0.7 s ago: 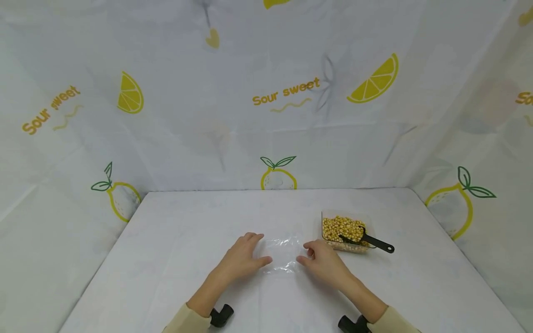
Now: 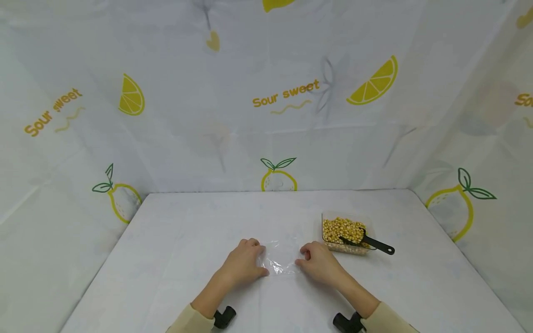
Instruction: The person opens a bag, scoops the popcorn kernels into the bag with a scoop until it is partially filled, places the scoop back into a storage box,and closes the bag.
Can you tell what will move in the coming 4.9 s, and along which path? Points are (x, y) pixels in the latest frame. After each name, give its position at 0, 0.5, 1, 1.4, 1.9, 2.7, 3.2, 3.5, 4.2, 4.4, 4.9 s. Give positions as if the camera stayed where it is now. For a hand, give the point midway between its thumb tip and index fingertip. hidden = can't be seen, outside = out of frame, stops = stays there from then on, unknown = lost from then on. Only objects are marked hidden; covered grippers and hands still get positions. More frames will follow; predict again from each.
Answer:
clear plastic zip bag: (281, 258) (279, 257) (279, 257) (283, 255) (286, 248) (286, 248) (287, 248) (288, 248) (290, 247) (290, 246) (290, 243)
left hand: (272, 263) (273, 263) (272, 262) (276, 257) (284, 245) (294, 239) (292, 242) (294, 241) (296, 242) (295, 240) (294, 235)
right hand: (305, 260) (303, 262) (305, 259) (302, 255) (302, 250) (297, 251) (295, 252) (296, 251) (298, 250) (299, 247) (301, 241)

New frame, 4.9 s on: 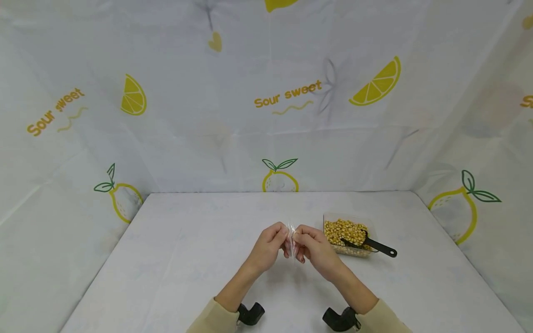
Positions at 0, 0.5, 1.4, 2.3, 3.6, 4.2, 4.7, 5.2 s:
left hand: (295, 237) (292, 238) (292, 240) (308, 239) (308, 244) (304, 242) stops

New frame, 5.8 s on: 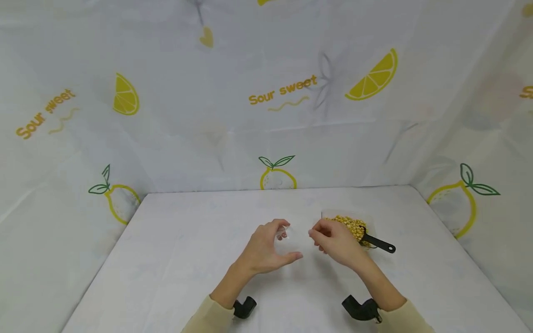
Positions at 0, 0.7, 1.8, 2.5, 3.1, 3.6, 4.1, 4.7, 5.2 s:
black plastic scoop: (366, 239) (366, 239) (361, 236) (361, 234) (368, 232) (370, 233) (368, 232) (363, 227) (356, 221)
right hand: (316, 236) (353, 234) (374, 240) (372, 236) (381, 235) (384, 237) (382, 234) (380, 228) (373, 225)

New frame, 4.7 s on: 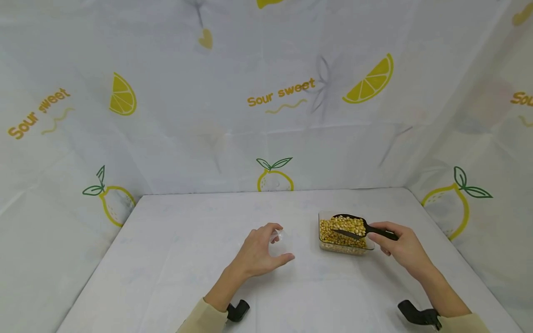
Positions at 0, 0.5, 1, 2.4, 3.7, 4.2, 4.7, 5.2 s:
clear plastic zip bag: (280, 243) (280, 243) (279, 243) (278, 248) (277, 252) stops
black plastic scoop: (363, 228) (358, 223) (344, 224) (313, 239) (304, 243) (303, 243) stops
right hand: (376, 230) (370, 226) (357, 228) (324, 242) (315, 246) (313, 245) stops

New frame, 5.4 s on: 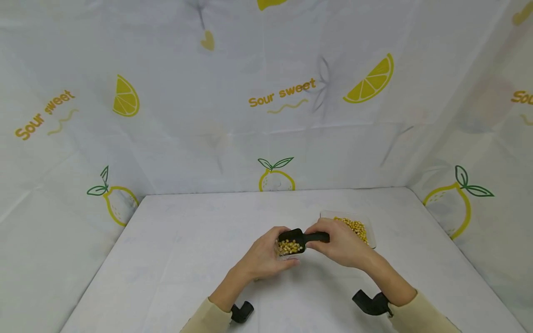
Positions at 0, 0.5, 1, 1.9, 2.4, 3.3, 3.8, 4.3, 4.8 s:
black plastic scoop: (301, 240) (302, 240) (312, 238) (341, 228) (353, 228) (372, 229) (375, 230) (372, 230) (367, 232)
left hand: (301, 247) (301, 247) (299, 245) (292, 234) stops
right hand: (313, 244) (314, 245) (323, 242) (352, 232) (366, 229) (383, 231) (385, 233) (384, 233) (378, 235)

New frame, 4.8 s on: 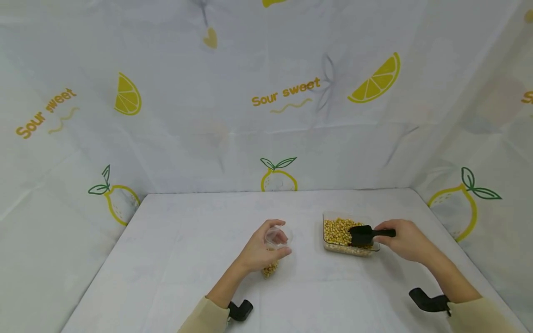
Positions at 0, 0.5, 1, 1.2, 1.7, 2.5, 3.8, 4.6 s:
black plastic scoop: (371, 234) (365, 235) (363, 234) (361, 234) (360, 233) (354, 233) (359, 227) (350, 224)
right hand: (382, 237) (373, 237) (371, 237) (370, 236) (367, 236) (362, 236) (373, 229) (364, 227)

